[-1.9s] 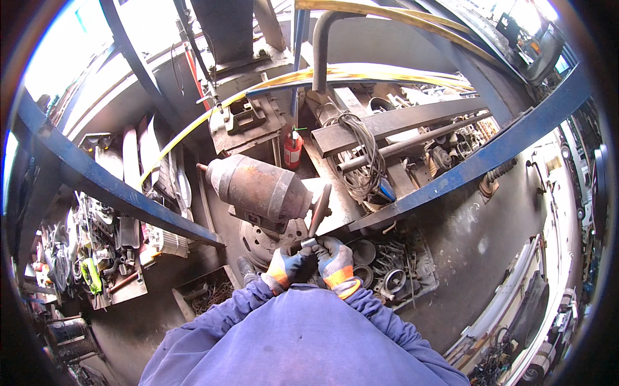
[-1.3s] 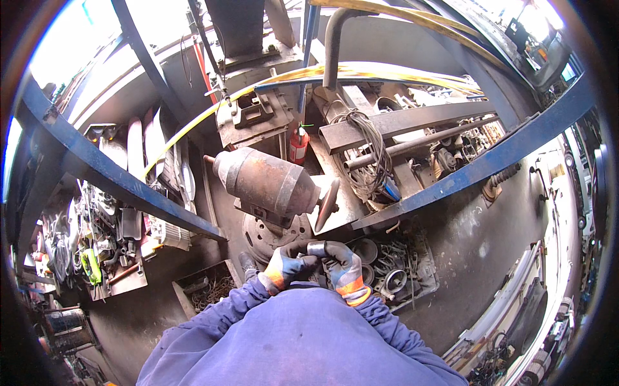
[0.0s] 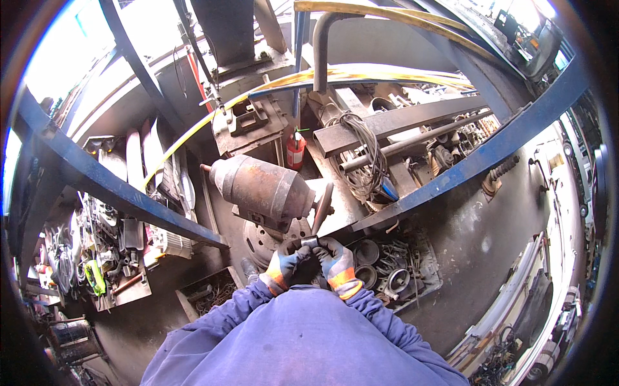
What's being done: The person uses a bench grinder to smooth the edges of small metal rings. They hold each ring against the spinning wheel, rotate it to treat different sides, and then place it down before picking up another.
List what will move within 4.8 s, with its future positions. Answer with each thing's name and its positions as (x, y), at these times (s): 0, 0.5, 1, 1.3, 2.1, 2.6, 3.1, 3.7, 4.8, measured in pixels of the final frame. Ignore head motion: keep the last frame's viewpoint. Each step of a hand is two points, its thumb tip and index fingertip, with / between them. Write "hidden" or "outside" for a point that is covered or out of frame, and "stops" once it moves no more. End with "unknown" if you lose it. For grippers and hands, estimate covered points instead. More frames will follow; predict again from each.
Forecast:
small metal ring: (309, 242) (317, 251) (314, 248) (308, 251) (314, 255) (307, 242) (311, 241) (308, 249) (309, 241)
left hand: (308, 248)/(313, 244) (315, 262)/(315, 245) (313, 257)/(318, 243) (307, 252)/(313, 253) (309, 251)/(317, 256) (306, 245)/(312, 246) (308, 245)/(314, 246) (307, 253)/(310, 250) (309, 247)/(309, 243)
right hand: (317, 249)/(315, 243) (321, 262)/(318, 252) (315, 256)/(313, 246) (313, 264)/(308, 255) (316, 264)/(316, 255) (309, 246)/(308, 243) (313, 245)/(314, 240) (310, 255)/(308, 249) (311, 246)/(308, 242)

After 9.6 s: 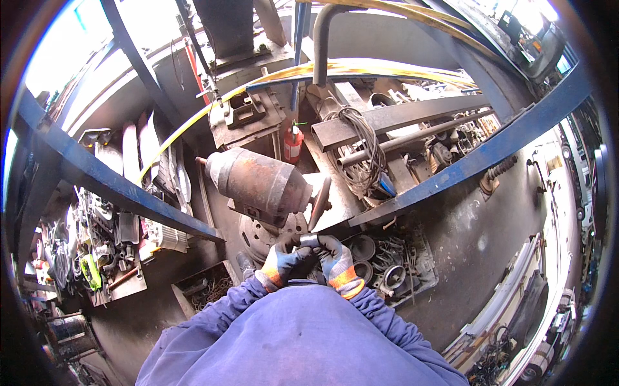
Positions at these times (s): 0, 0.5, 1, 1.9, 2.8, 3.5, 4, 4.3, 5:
left hand: (308, 249)/(309, 243) (312, 237)/(318, 238) (309, 247)/(309, 239) (314, 244)/(314, 240) (312, 242)/(308, 239) (306, 241)/(305, 237) (307, 241)/(312, 242) (305, 236)/(312, 236) (303, 243)/(307, 239)

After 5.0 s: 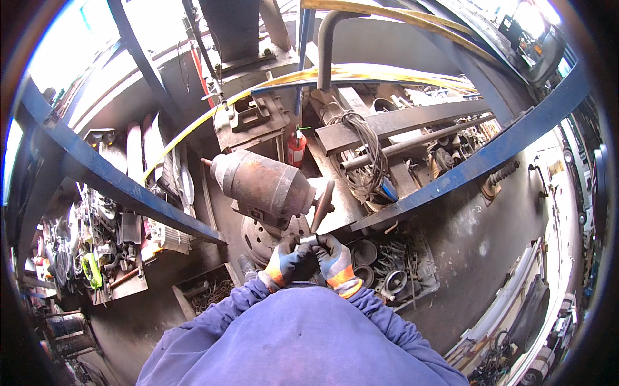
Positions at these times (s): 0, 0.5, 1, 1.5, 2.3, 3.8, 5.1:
left hand: (305, 245)/(309, 241) (312, 244)/(310, 238) (309, 240)/(311, 244) (311, 257)/(310, 249) (305, 239)/(314, 241) (308, 249)/(305, 240) (305, 240)/(309, 241)
right hand: (313, 246)/(312, 240) (314, 242)/(312, 239) (313, 240)/(313, 237) (313, 260)/(313, 253) (313, 242)/(312, 238) (310, 249)/(309, 242) (308, 244)/(307, 240)

